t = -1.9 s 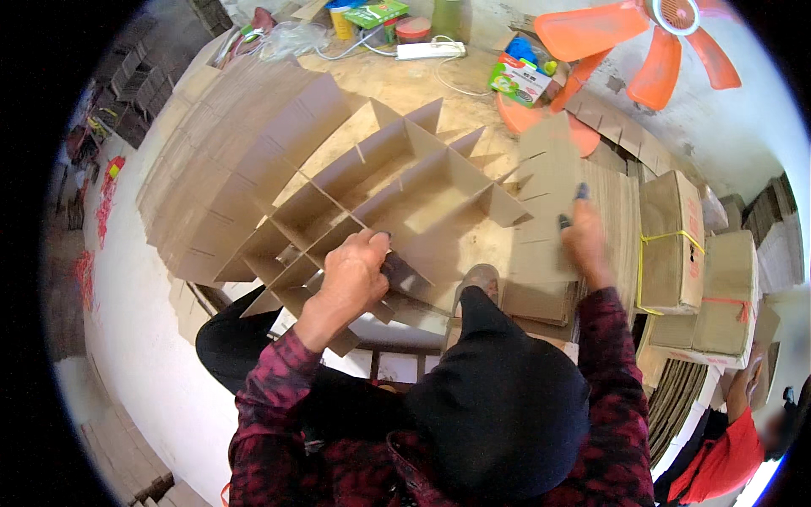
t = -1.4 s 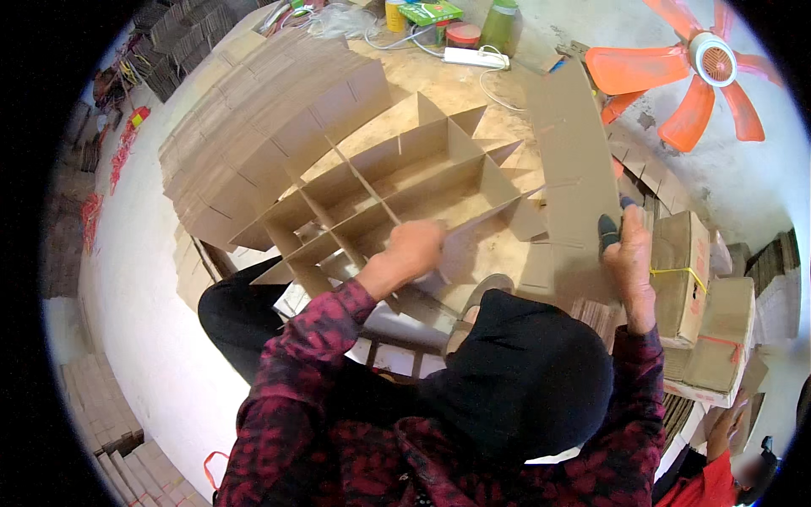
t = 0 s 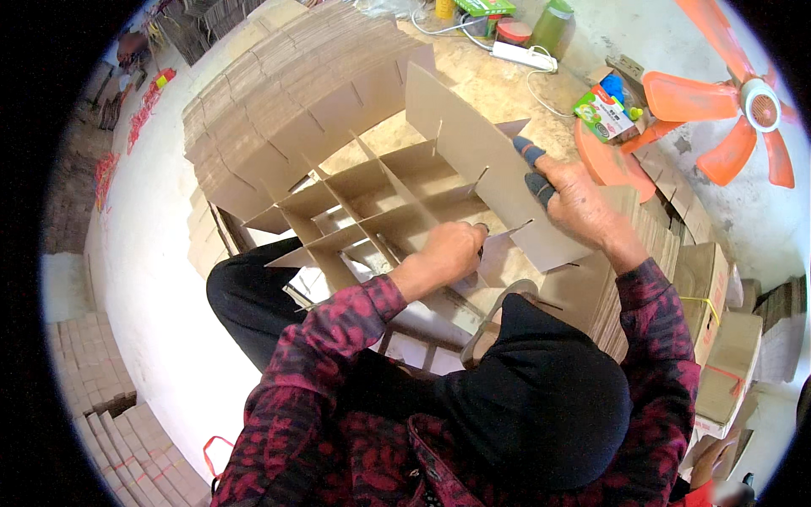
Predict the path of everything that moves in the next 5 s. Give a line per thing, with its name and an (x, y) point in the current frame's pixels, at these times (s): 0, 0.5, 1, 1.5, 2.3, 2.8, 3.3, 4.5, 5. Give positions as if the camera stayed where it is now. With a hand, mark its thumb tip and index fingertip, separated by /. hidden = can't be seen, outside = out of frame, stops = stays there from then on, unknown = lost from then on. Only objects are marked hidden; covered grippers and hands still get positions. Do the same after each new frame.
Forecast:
cardboard divider grid: (399, 209) (400, 202) (412, 210) (428, 251) (132, 244) hidden hidden hidden hidden
short slotted cardboard strip: (488, 165) (459, 167) (468, 186) hidden hidden hidden hidden hidden hidden
short slotted cardboard strip: hidden hidden hidden hidden (635, 208) (556, 168) (494, 79) (484, 67) (476, 112)
long slotted cardboard strip: hidden hidden hidden hidden (296, 150) (313, 131) (379, 83) (403, 146) (396, 171)
left hand: (468, 250)/(469, 245) (468, 250)/(471, 242) (449, 265)/(465, 246) (350, 270)/(366, 230) (140, 306)/(119, 293) (231, 163)/(225, 147) (353, 90)/(362, 71) (439, 139)/(448, 128) (436, 136)/(439, 116)
right hand: (547, 186)/(531, 167) (521, 210)/(494, 176) (497, 204)/(492, 196) (441, 246)/(433, 236) (595, 295)/(613, 276) (579, 236)/(604, 207) (518, 122)/(540, 100) (503, 150)/(509, 102) (509, 157)/(519, 124)

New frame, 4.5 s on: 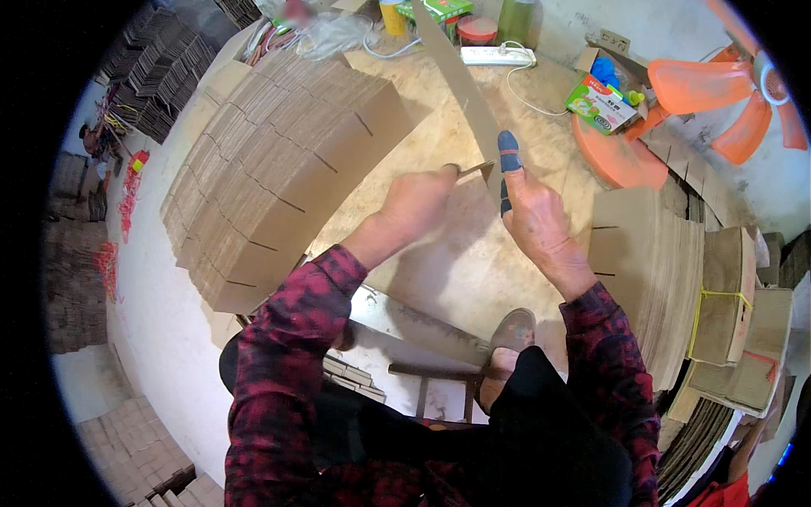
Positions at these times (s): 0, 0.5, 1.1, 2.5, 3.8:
short slotted cardboard strip: (466, 101) (408, 143) (370, 101) (420, 148) (487, 165)
long slotted cardboard strip: (399, 209) (398, 235) (403, 246) (402, 301) (437, 296)
long slotted cardboard strip: (317, 190) (317, 190) (323, 168) (377, 233) (421, 250)
long slotted cardboard strip: hidden hidden hidden (331, 147) (374, 187)
left hand: (436, 195)/(444, 181) (432, 192)/(429, 164) (333, 160)/(332, 151) (304, 130)/(303, 121) (417, 228)/(424, 208)
right hand: (512, 198)/(507, 141) (520, 201)/(523, 161) (494, 170)/(484, 123) (505, 212)/(494, 159) (514, 208)/(505, 192)

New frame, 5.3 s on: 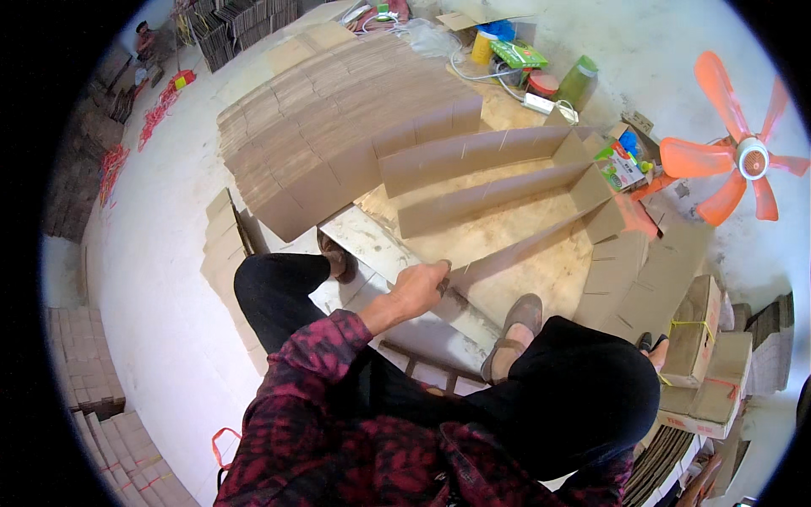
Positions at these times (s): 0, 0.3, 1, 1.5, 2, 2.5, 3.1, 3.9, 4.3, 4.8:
long slotted cardboard strip: (513, 253) (492, 263) (464, 270) (521, 242) (521, 242) (521, 242) (521, 242) (529, 256) stops
long slotted cardboard strip: (488, 199) (488, 199) (488, 199) (501, 188) (488, 213) stops
long slotted cardboard strip: (475, 152) (475, 152) (475, 152) (475, 152) (475, 152) (468, 153) (465, 172) (472, 176) stops
short slotted cardboard strip: (665, 279) (574, 207) (473, 191) (469, 187) (441, 204) (430, 196) (428, 215) (429, 221) (444, 212) (446, 219)
left hand: (440, 283)/(440, 277) (444, 278)/(443, 272) (439, 272)/(444, 265) (407, 217)/(408, 202) (397, 249)/(404, 237) (369, 190)/(370, 183) (378, 205)/(380, 198) (429, 297)/(436, 287) (425, 300)/(433, 293) (429, 301)/(438, 294)
right hand: (650, 338)/(656, 335) (613, 263)/(609, 259) (521, 258)/(519, 208) (514, 269)/(513, 213) (496, 289)/(491, 246) (485, 282)/(479, 250) (489, 287)/(479, 256) (478, 273)/(461, 246) (488, 268)/(477, 248) (488, 271)/(476, 253)

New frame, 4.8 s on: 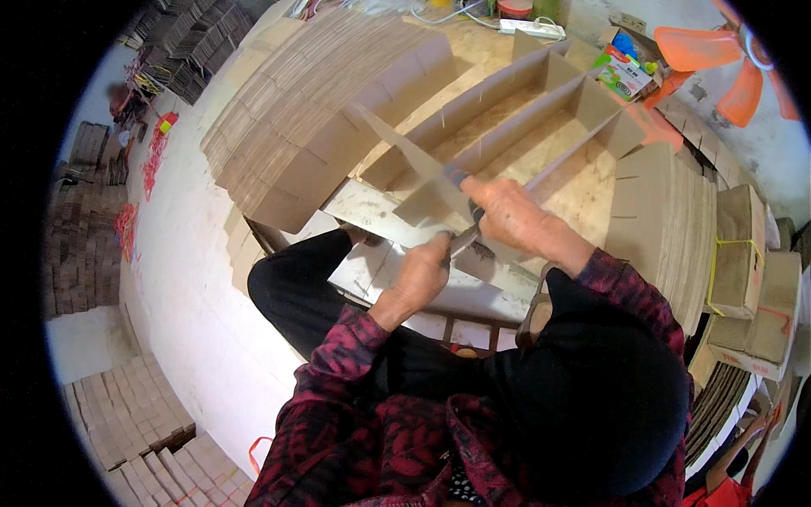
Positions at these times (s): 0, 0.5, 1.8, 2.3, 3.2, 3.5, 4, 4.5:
short slotted cardboard strip: (424, 167) (444, 187) (365, 212) (369, 211) (365, 208) (363, 205) (381, 208) (372, 213)
cardboard divider grid: hidden hidden (439, 198) (432, 204) (439, 184) (443, 181) (463, 175) (443, 176)
short slotted cardboard strip: hidden (643, 223) (547, 116) (447, 158) (426, 181) (425, 185) (418, 180) (411, 176)
short slotted cardboard strip: hidden hidden (502, 162) (465, 100) (465, 100) (510, 165) (584, 111) (505, 117)
left hand: (437, 258)/(445, 249) (451, 246)/(454, 223) (440, 257)/(442, 251) (451, 252)/(451, 247) (450, 252)/(453, 242) (436, 255)/(436, 247) (480, 227)/(483, 219) (494, 220)/(493, 212)
right hand: (487, 213)/(468, 196) (500, 201)/(492, 176) (595, 117)/(596, 118) (515, 157)/(498, 117) (479, 211)/(471, 204) (553, 152)/(553, 145) (616, 112)/(616, 103) (548, 106)/(537, 96)

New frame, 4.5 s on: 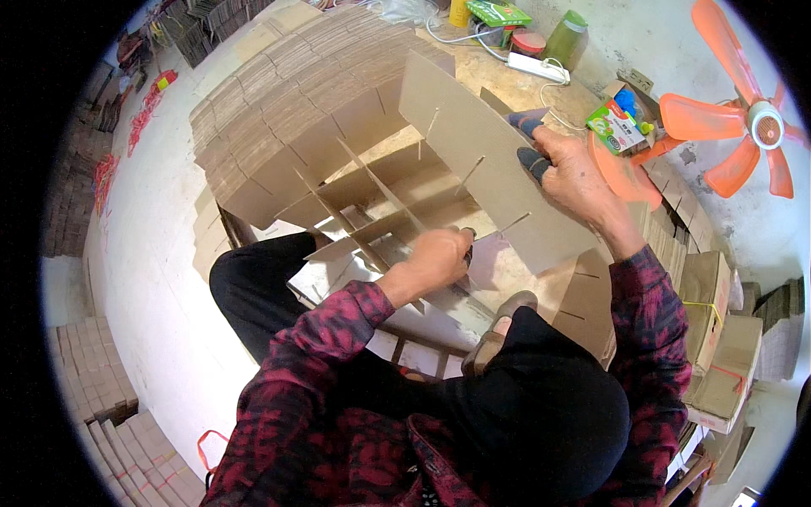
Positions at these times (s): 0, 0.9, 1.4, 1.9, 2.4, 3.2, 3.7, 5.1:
cardboard divider grid: (418, 203) (429, 197) (474, 209) (461, 224) (447, 222) (423, 213) (435, 210) (147, 210)
short slotted cardboard strip: (494, 165) (468, 167) hidden hidden hidden hidden hidden hidden
short slotted cardboard strip: hidden hidden (615, 276) (618, 274) (634, 264) (544, 181) (486, 188) hidden
short slotted cardboard strip: hidden hidden hidden hidden hidden hidden (619, 254) (673, 254)
left hand: (460, 256)/(461, 247) (455, 254)/(457, 245) (424, 276)/(434, 264) (414, 280)/(421, 272) (471, 262)/(474, 249) (490, 263)/(493, 253) (492, 263)/(496, 254) (154, 298)/(146, 284)
right hand: (538, 158)/(529, 146) (494, 174)/(483, 162) (555, 243)/(565, 220) (640, 308)/(649, 300) (653, 283)/(655, 285) (581, 192)/(574, 162) (526, 227)/(519, 216) (614, 324)/(630, 315)

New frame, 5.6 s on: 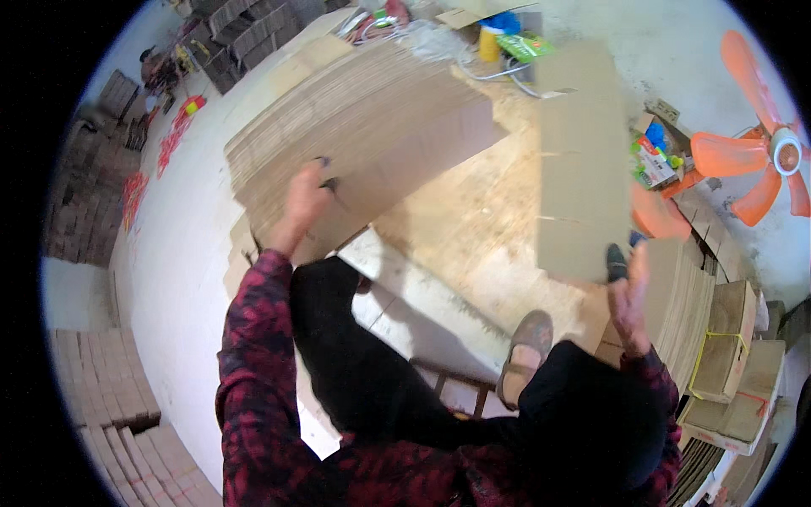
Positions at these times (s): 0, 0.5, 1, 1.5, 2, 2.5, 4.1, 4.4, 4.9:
short slotted cardboard strip: (583, 165) (526, 107) (505, 97) (538, 148) (541, 159) (541, 137) (554, 191) (563, 189) (562, 183)
long slotted cardboard strip: (399, 171) (432, 140) (422, 177) (473, 219) (451, 239) (479, 227) (480, 273) stops
long slotted cardboard strip: hidden hidden hidden (412, 165) (432, 141) (456, 198) (480, 231) (487, 238) (487, 230)
long slotted cardboard strip: hidden hidden hidden hidden hidden (428, 156) (423, 142) (439, 146) (459, 188)
left hand: (328, 188)/(322, 169) (417, 134)/(419, 118) (460, 164)/(463, 159) (513, 200)/(520, 186) (415, 128)/(410, 117) (462, 190)/(471, 183) (401, 116)/(405, 115) (427, 130)/(429, 129) (466, 181)/(472, 177)
right hand: (616, 275)/(630, 240) (549, 149)/(565, 119) (543, 174)/(550, 123) (560, 212)/(563, 181) (558, 184)/(559, 165) (568, 191)/(565, 156) (572, 224)/(571, 185) (578, 221)/(581, 179) (579, 218)/(580, 174)

